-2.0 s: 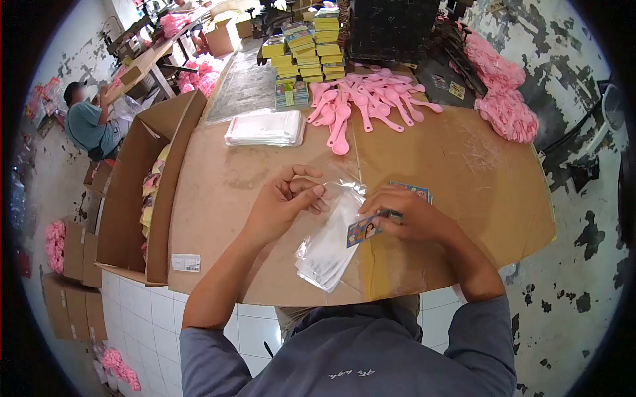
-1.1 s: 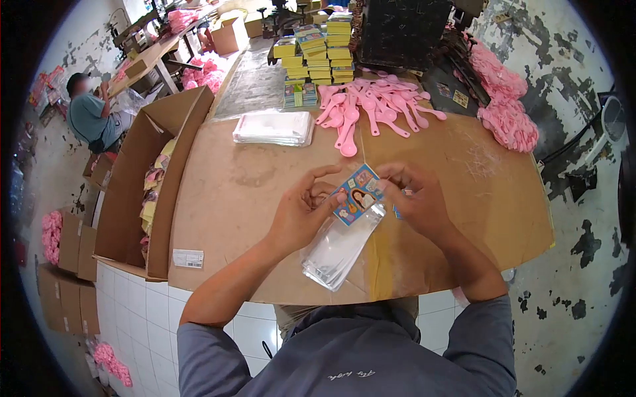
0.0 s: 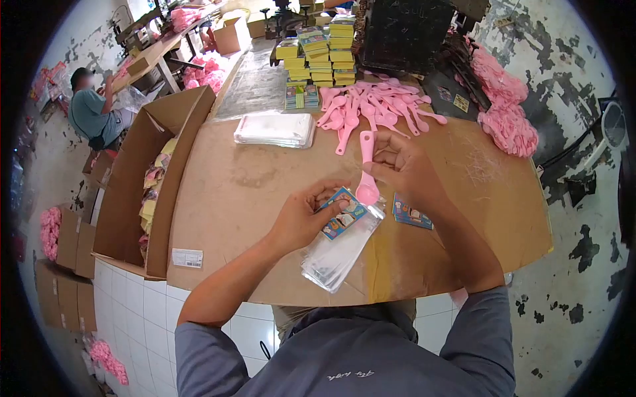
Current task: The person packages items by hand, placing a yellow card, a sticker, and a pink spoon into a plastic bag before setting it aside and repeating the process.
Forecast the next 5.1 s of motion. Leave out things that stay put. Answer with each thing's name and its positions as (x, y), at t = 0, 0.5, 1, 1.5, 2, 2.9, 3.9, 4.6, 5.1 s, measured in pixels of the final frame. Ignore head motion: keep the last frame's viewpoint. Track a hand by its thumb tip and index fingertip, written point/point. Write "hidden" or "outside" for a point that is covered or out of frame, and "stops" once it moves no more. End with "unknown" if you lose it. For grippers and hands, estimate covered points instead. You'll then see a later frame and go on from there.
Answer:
blue picture card with yellow back: (341, 212) (349, 216) (357, 221) (359, 212) (351, 232) (339, 232) (346, 219) (354, 217) (361, 221)
clear plastic bag: (343, 210) (348, 214) (349, 229) (355, 213) (350, 215) (341, 218) (347, 215) (355, 205) (361, 224)
pink plastic spoon: (368, 171) (348, 201) (344, 243) (356, 227) hidden hidden hidden (351, 241) (356, 249)
left hand: (347, 205)/(350, 186) (346, 201)/(354, 193) (347, 205)/(358, 196) (344, 204)/(348, 185) (343, 201)/(350, 191) (331, 196)/(334, 174) (337, 194)/(341, 184) (340, 197)/(346, 190) (339, 201)/(346, 193)
right hand: (365, 169)/(363, 138) (365, 181)/(359, 156) (371, 206)/(362, 197) (370, 190)/(369, 179) (364, 179)/(362, 164) (466, 159)/(463, 164) (481, 154)/(478, 141) (371, 202)/(362, 191) (379, 196)/(370, 193)

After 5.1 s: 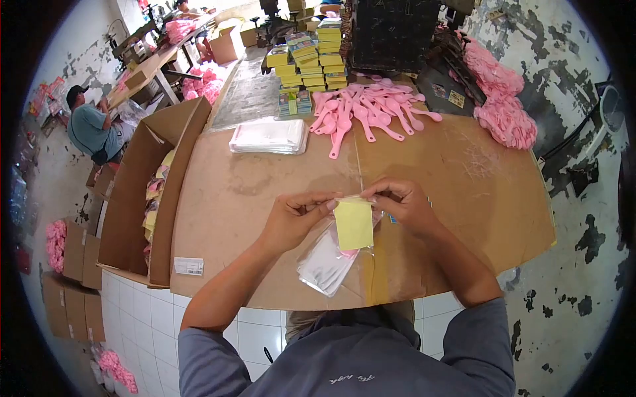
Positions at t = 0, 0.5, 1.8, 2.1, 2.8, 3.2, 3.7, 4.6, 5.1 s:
blue picture card with yellow back: hidden hidden (410, 209) (402, 190) (366, 232) (366, 211) (362, 218) (346, 236) (324, 224)
clear plastic bag: hidden hidden (341, 244) (340, 242) (312, 202) (321, 224) (334, 230) (341, 238) (330, 214)
left hand: (330, 205)/(338, 196) (332, 207)/(339, 197) (333, 213)/(324, 205) (336, 218)/(329, 213) (311, 186)/(317, 179) (332, 204)/(329, 181) (337, 212)/(335, 189) (347, 225)/(349, 199) (328, 204)/(330, 184)
right hand: (371, 198)/(362, 195) (370, 206)/(362, 196) (418, 207)/(415, 194) (414, 196)/(413, 187) (377, 229)/(368, 219) (380, 212)/(373, 198) (377, 212)/(370, 196) (363, 225)/(358, 211) (367, 140)/(372, 123)

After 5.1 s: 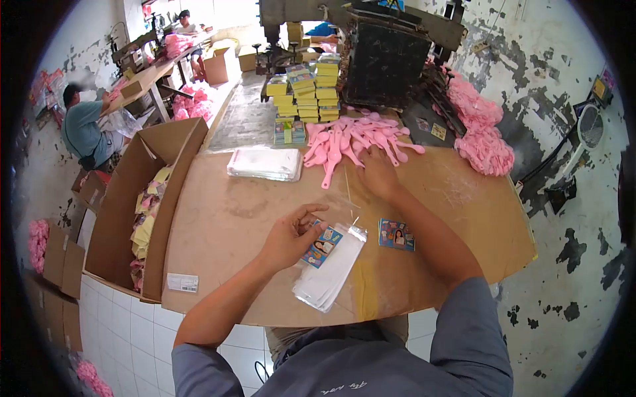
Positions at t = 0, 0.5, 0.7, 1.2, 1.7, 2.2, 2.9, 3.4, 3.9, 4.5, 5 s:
clear plastic bag: (326, 236) (322, 237) (320, 234) (320, 233) (323, 248) (322, 255) (324, 243) (317, 252) (321, 240) (328, 237) (328, 233)
pink plastic spoon: hidden hidden hidden (352, 198) (334, 232) (318, 256) (320, 275) hidden hidden (327, 264) (330, 263)
left hand: (324, 227)/(325, 210) (321, 222)/(324, 218) (319, 218)/(322, 212) (322, 222)/(322, 207) (330, 234)/(332, 227) (328, 238)/(342, 230) (330, 237)/(330, 212) (332, 243)/(324, 204) (328, 231)/(329, 213) (325, 221)/(332, 220) (322, 221)/(329, 213)
right hand: (357, 171)/(361, 155) (370, 164)/(373, 161) (376, 159)/(379, 152) (363, 206)/(350, 194) (330, 208)/(320, 197) (347, 238)/(335, 227) (339, 208)/(333, 193) (328, 218)/(331, 206) (465, 188)/(462, 187) (464, 176)/(466, 165) (389, 211)/(383, 192)

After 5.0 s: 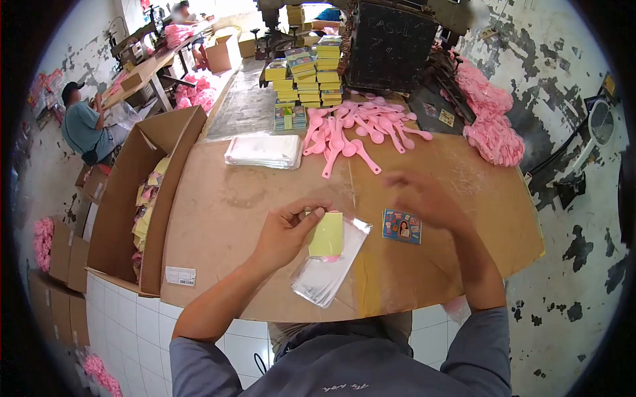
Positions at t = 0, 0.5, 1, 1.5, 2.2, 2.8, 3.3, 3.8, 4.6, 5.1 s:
blue picture card with yellow back: (326, 234) (340, 231) (341, 235) (343, 237) (332, 208) hidden hidden hidden hidden hidden
clear plastic bag: (327, 226) (340, 227) (341, 235) (343, 240) (332, 215) hidden hidden hidden hidden hidden
pink plastic spoon: (329, 258) (349, 253) (348, 257) (351, 262) (334, 245) hidden hidden hidden hidden hidden
blue picture card with yellow back: (401, 226) hidden hidden hidden hidden (401, 226) (387, 225) (363, 245) (343, 224) (321, 235)
clear plastic bag: hidden hidden hidden hidden hidden (334, 260) (332, 257) (315, 233) (335, 232) (327, 225)
left hand: (321, 213)/(329, 204) (322, 213)/(328, 205) (316, 219)/(326, 210) (324, 222)/(328, 214) (321, 223)/(321, 214) (335, 239)/(325, 226) (327, 227)/(324, 223) (315, 214)/(317, 194) (332, 228)/(329, 195) (325, 217)/(322, 192)
right hand: (393, 203)/(387, 181) (354, 213)/(350, 206) (361, 217)/(354, 212) (363, 217)/(356, 214) (364, 218)/(354, 196) (406, 227)/(404, 213) (397, 220)/(392, 215) (371, 241)/(361, 233) (359, 218)/(351, 202) (371, 159)/(373, 146)

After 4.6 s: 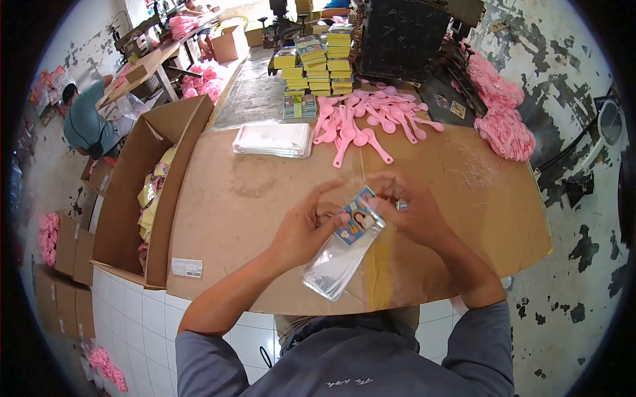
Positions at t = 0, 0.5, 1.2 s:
blue picture card with yellow back: (357, 215) (334, 225) (337, 232)
pink plastic spoon: (376, 146) (377, 144) (370, 200)
left hand: (345, 219)/(341, 185) (337, 207)/(334, 182) (337, 210)/(344, 200)
right hand: (372, 209)/(365, 193) (383, 149)/(385, 136) (384, 192)/(379, 188)

